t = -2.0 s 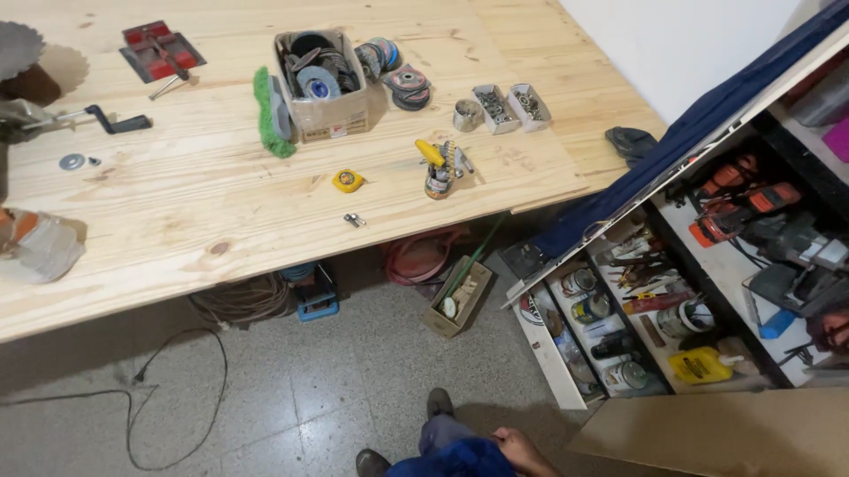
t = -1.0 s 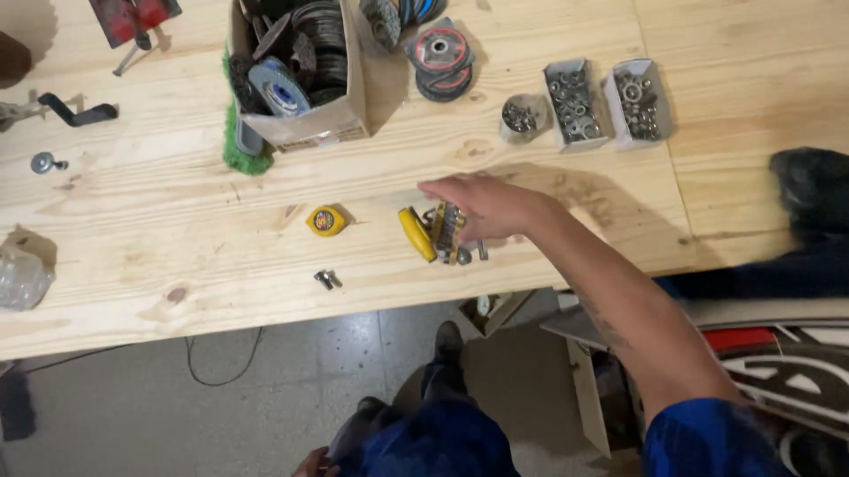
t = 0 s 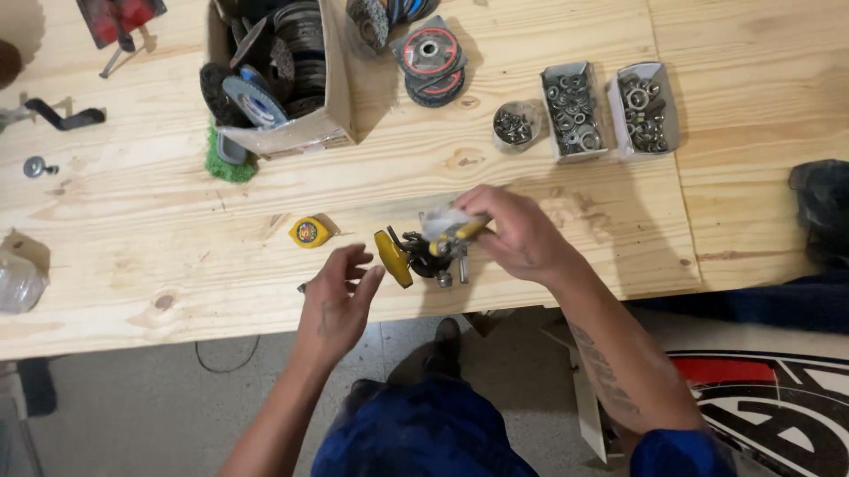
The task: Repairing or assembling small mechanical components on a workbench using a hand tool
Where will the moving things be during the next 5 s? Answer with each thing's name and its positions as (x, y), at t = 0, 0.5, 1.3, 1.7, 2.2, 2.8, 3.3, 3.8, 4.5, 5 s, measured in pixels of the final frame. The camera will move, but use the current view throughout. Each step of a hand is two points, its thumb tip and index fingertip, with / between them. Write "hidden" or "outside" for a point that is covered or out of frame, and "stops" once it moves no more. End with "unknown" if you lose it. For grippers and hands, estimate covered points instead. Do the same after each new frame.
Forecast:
yellow T-handle wrench: (394, 258) (400, 246) (375, 255) (316, 261) (322, 288) (353, 281) (348, 275) (356, 276) stops
socket set on a yellow rail: (464, 231) (553, 221) (561, 242) (584, 242) (592, 256) (463, 269) (479, 276) (454, 263) (554, 271) (548, 314)
small clear plastic bag: (443, 225) (525, 239) (524, 242) (528, 238) (533, 241) (523, 243) (523, 243) (523, 243) (523, 243) (507, 298)
left hand: (381, 270)/(363, 248) (402, 265)/(406, 227) (375, 273)/(376, 244) (316, 279)/(310, 243) (323, 296)/(299, 280) (357, 285)/(341, 278) (350, 269)/(325, 256) (408, 231)/(408, 209) (375, 302)/(358, 278) (409, 365)/(411, 343)
right hand: (459, 234)/(467, 217) (538, 229)/(546, 220) (538, 247)/(549, 238) (567, 234)/(569, 241) (577, 234)/(577, 247) (435, 268)/(435, 257) (453, 258)/(448, 255) (429, 242)/(431, 239) (527, 251)/(531, 271) (511, 321)/(535, 293)

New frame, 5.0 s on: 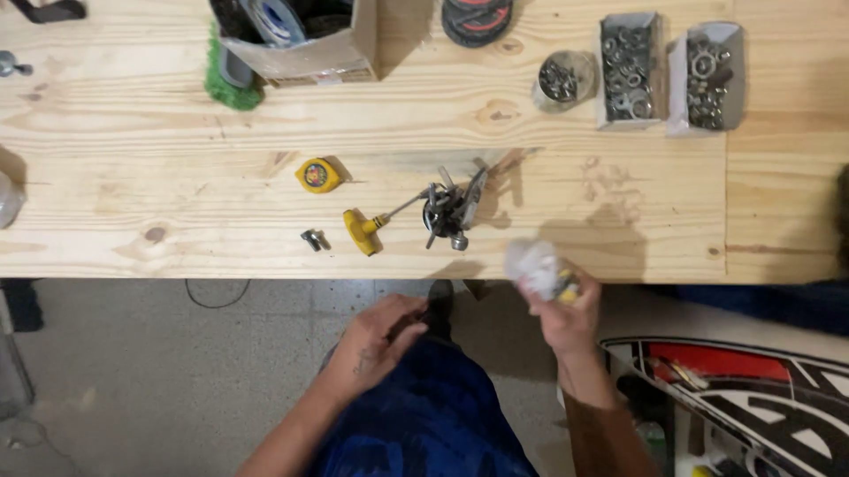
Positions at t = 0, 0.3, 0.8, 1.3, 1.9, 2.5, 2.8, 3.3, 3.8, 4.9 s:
socket set on a yellow rail: (568, 288) (455, 343) (283, 264) (227, 193) (177, 201) (167, 205) (175, 214) (192, 213) (168, 224) (148, 222)
small clear plastic bag: (533, 268) (423, 349) (222, 269) (115, 207) (63, 207) (59, 213) (85, 210) (61, 207) (55, 213) (80, 215)
left hand: (425, 327)/(429, 305) (423, 364)/(431, 328) (220, 288)/(215, 282) (162, 234)/(151, 220) (135, 254)/(149, 253) (139, 258)/(145, 254) (165, 266)/(167, 248) (117, 257)/(120, 246) (119, 242)/(121, 239) (145, 256)/(154, 250)
right hand: (529, 291)/(558, 265) (418, 360)/(422, 342) (246, 285)/(245, 265) (195, 194)/(198, 188) (147, 213)/(167, 216) (137, 222)/(167, 221) (143, 231)/(180, 230) (182, 229)/(192, 229) (149, 199)/(163, 209) (156, 228)/(142, 211)

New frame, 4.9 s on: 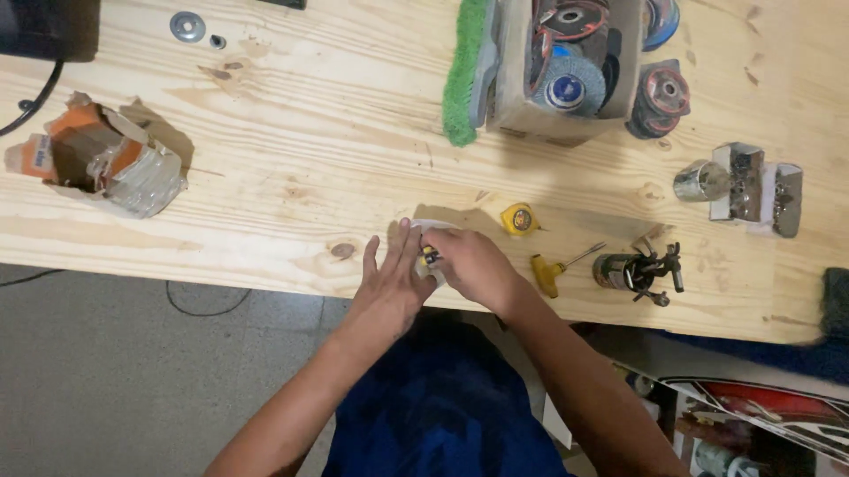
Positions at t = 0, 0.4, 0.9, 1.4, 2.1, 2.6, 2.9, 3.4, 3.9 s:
yellow T-handle wrench: (550, 273) (550, 273) (550, 273) (550, 273) (568, 277) (739, 308) (702, 276) (708, 277) (672, 270)
small clear plastic bag: (427, 249) (429, 244) (440, 255) (443, 248) (464, 246) (466, 244) (451, 245) (427, 237) (444, 246)
left hand: (421, 288)/(430, 283) (425, 286)/(426, 277) (420, 286)/(421, 275) (439, 278)/(448, 239) (456, 263)/(467, 241) (458, 270)/(466, 232) (442, 276)/(450, 231) (424, 269)/(421, 228) (457, 269)/(434, 250)
right hand: (440, 263)/(425, 243) (448, 258)/(447, 253) (466, 258)/(456, 247) (452, 265)/(446, 253) (564, 289)/(579, 268) (777, 322)/(756, 300) (729, 290)/(705, 269) (703, 296)/(707, 265) (636, 317)/(665, 277)

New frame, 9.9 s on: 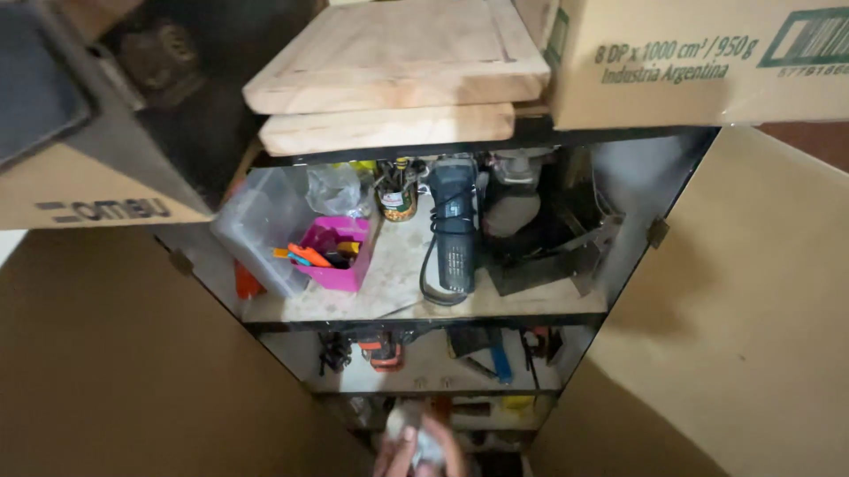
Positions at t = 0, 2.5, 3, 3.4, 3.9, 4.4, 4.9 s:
small clear plastic bag: (417, 437) outside outside outside outside outside outside
left hand: (412, 442)/(406, 413) outside outside outside outside outside outside

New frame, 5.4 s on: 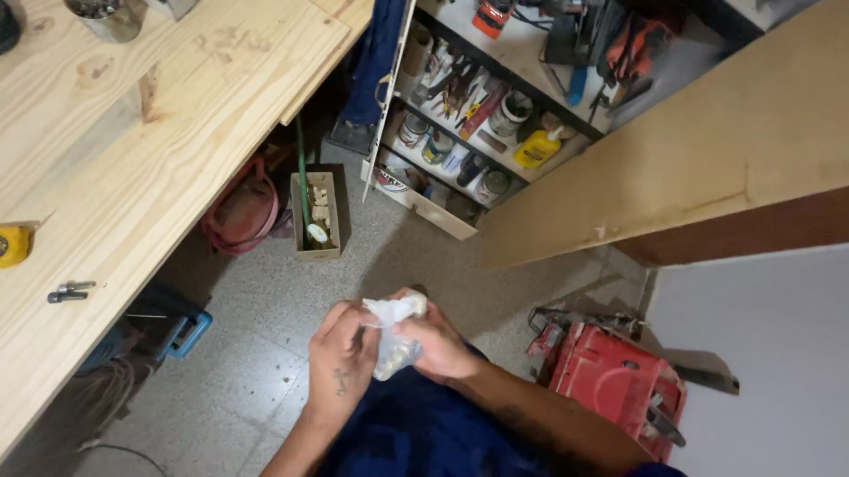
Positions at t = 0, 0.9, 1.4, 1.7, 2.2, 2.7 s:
socket set on a yellow rail: (405, 338) (395, 304) (376, 323) (372, 321) (375, 315) (392, 351)
small clear plastic bag: (394, 334) (399, 312) (387, 327) (384, 326) (378, 319) (391, 337)
left hand: (377, 319)/(378, 323) (392, 339)/(392, 302) (382, 338)/(376, 317) (378, 340)/(370, 308) (374, 337)/(373, 307) (391, 352)/(395, 324)
right hand: (393, 328)/(392, 308) (416, 290)/(390, 276) (388, 316)/(380, 303) (389, 310)/(381, 302) (380, 305)/(369, 295) (389, 302)/(387, 325)

